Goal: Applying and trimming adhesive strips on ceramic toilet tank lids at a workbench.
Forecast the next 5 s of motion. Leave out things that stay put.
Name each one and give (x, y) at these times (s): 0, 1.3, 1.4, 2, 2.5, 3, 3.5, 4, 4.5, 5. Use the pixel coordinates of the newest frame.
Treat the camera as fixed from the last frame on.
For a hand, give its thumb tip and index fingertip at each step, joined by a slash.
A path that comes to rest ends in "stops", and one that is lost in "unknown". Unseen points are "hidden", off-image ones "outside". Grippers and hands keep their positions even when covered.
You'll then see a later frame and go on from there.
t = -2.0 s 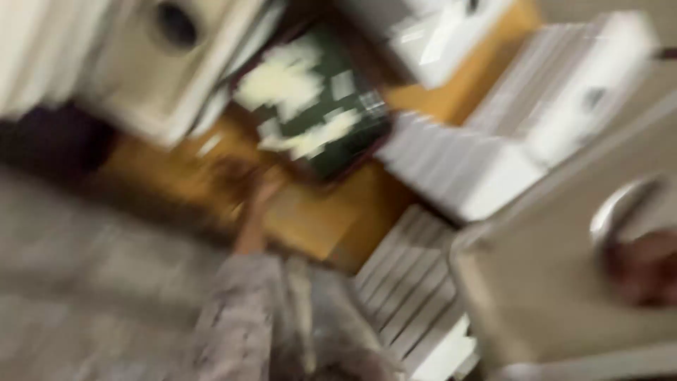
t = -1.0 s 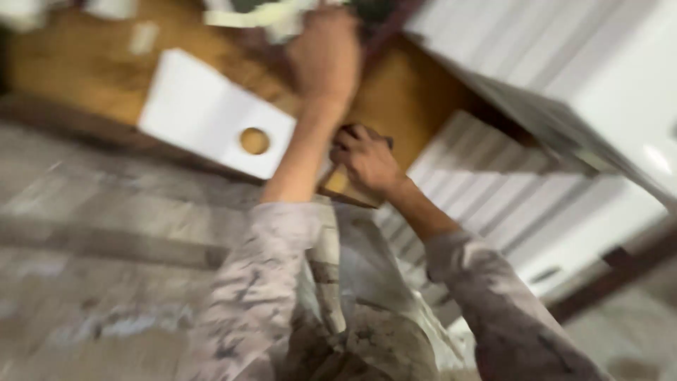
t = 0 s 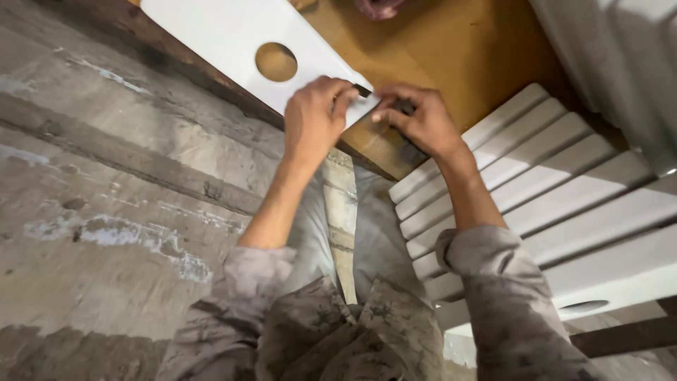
white ceramic tank lid: (254, 44) (254, 44) (254, 44) (254, 44) (254, 44) (254, 44) (254, 44) (254, 44) (259, 70) (231, 67)
dark grey rag: (407, 138) (390, 142) (387, 136) (391, 137) (383, 135) (391, 136) (384, 140) (386, 131) (400, 137) (344, 112)
small scraper with orange and blue edges: hidden hidden hidden (341, 92) (341, 93) (344, 88) (354, 101) (357, 102) (238, 49) (210, 37)
black adhesive strip: (361, 91) (362, 103) (361, 95) (361, 95) (359, 92) (364, 95) (361, 103) (358, 111) (355, 118) hidden
right hand: (380, 109)/(382, 98) (372, 110)/(375, 108) (372, 103)/(377, 103) (372, 103)/(373, 98) (361, 92)/(372, 102) (374, 106)/(373, 98) (370, 108)/(367, 97) (381, 95)/(374, 93) (404, 133)/(407, 121) (352, 129)/(339, 110)

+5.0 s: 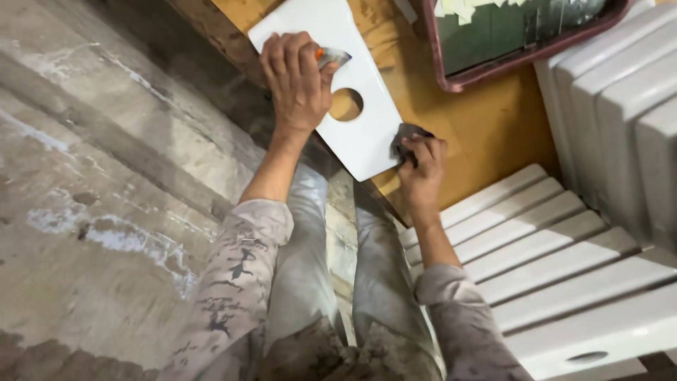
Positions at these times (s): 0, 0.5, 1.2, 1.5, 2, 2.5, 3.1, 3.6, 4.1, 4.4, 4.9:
white ceramic tank lid: (333, 85) (334, 78) (394, 147) (623, 194) outside outside outside outside outside outside hidden
white ceramic tank lid: hidden hidden hidden outside outside outside outside outside outside (432, 139) (334, 71)
dark grey rag: (410, 143) (383, 82) (375, 198) (584, 330) outside outside outside outside outside (418, 191) (321, 72)
small scraper with orange and blue edges: (332, 57) (328, 47) (351, 157) hidden hidden hidden hidden hidden hidden hidden hidden
left hand: (337, 61)/(315, 43) (332, 48)/(313, 38) (339, 168)/(355, 130) (299, 86)/(290, 55) (322, 12)/outside (369, 35)/outside (335, 18)/outside (359, 21)/outside (380, 52)/(325, 25) (209, 10)/outside outside
right hand: (413, 159)/(409, 141) (387, 112)/(379, 88) (365, 177)/(372, 141) (540, 322)/(567, 239) outside outside outside outside unknown

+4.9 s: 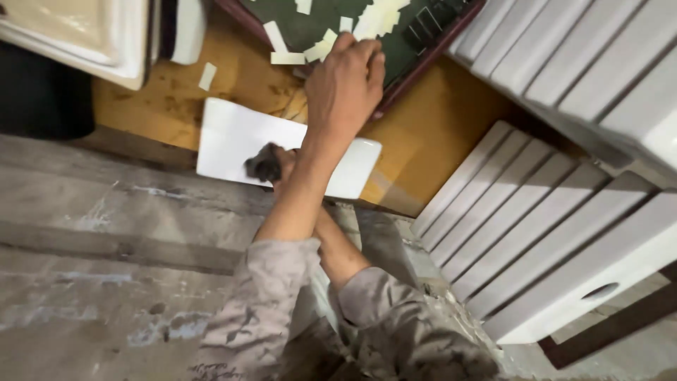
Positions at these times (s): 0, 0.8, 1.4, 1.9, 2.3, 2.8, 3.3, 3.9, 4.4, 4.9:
white ceramic tank lid: (280, 150) (288, 149) (288, 149) (288, 149) (288, 149) (288, 149) (288, 149) (288, 149) (284, 134) (272, 122)
dark grey rag: (264, 164) (418, 162) (404, 172) (397, 174) (397, 175) (396, 177) (395, 180) (392, 175) (353, 144) (368, 140)
small scraper with orange and blue edges: hidden hidden hidden (354, 172) (346, 160) (367, 162) (361, 166) (366, 163) (219, 123) (205, 109)
black adhesive strip: hidden (372, 147) (368, 146) (365, 148) (364, 149) hidden hidden hidden hidden (355, 122)
left hand: (380, 56)/(376, 48) (361, 141)/(357, 141) (331, 144)/(329, 146) (352, 147)/(347, 155) (353, 161)/(345, 154) (359, 161)/(351, 154) (353, 160)/(344, 153) (361, 165)/(354, 158) (226, 131)/(201, 124) (212, 115)/(194, 113)
right hand: (279, 173)/(280, 152) (396, 137)/(388, 133) (376, 153)/(375, 144) (371, 152)/(374, 149) (372, 155)/(371, 150) (376, 155)/(369, 147) (375, 156)/(369, 148) (385, 154)/(372, 147) (368, 146)/(352, 136) (370, 149)/(365, 131)

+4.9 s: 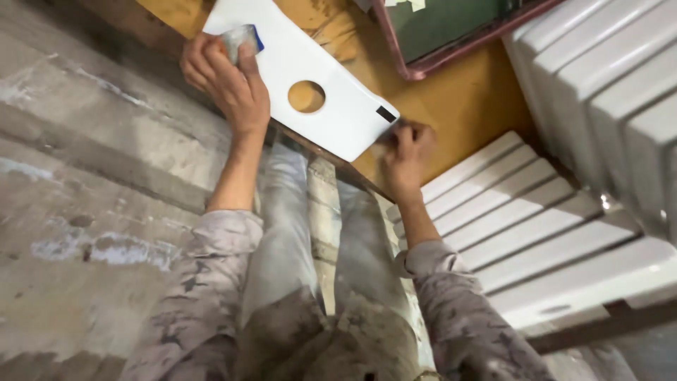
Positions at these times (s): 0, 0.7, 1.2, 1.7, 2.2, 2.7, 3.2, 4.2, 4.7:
white ceramic tank lid: (301, 83) (331, 211) outside outside outside outside outside hidden hidden
white ceramic tank lid: hidden hidden outside outside outside outside outside (303, 95) (303, 111)
dark grey rag: (394, 135) (351, 222) outside outside outside outside outside (301, 144) (428, 159)
small scraper with orange and blue edges: (241, 42) (236, 184) hidden hidden hidden hidden hidden hidden hidden
black adhesive strip: (386, 113) (443, 130) hidden hidden hidden hidden hidden hidden hidden
left hand: (249, 52)/(224, 42) (272, 181)/(267, 161) (334, 71)/(252, 45) (336, 80)/(257, 38) (321, 60)/(238, 25) (329, 65)/(251, 19) (340, 81)/(273, 54) (511, 40)/(506, 35) (420, 88)/(413, 86)
right hand: (392, 145)/(395, 126) (333, 210)/(348, 162) outside outside outside outside unknown

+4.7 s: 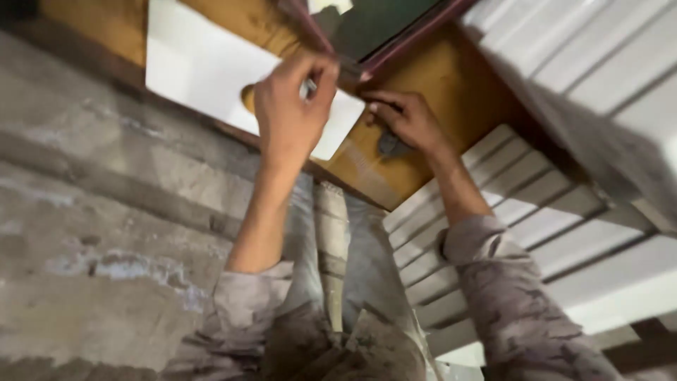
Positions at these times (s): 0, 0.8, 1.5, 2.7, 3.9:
white ceramic tank lid: (238, 83) (238, 83) (238, 83) (238, 83) (215, 97)
dark grey rag: (394, 141) (365, 139) (364, 146) (357, 140) (293, 102)
small scraper with orange and blue edges: hidden hidden (296, 124) (320, 127) (190, 86)
black adhesive strip: (310, 87) (330, 109) (327, 114) hidden hidden
right hand: (373, 109)/(363, 100) (341, 119)/(345, 111) (335, 123)/(335, 112) (349, 111)/(336, 112) (299, 125)/(283, 103)

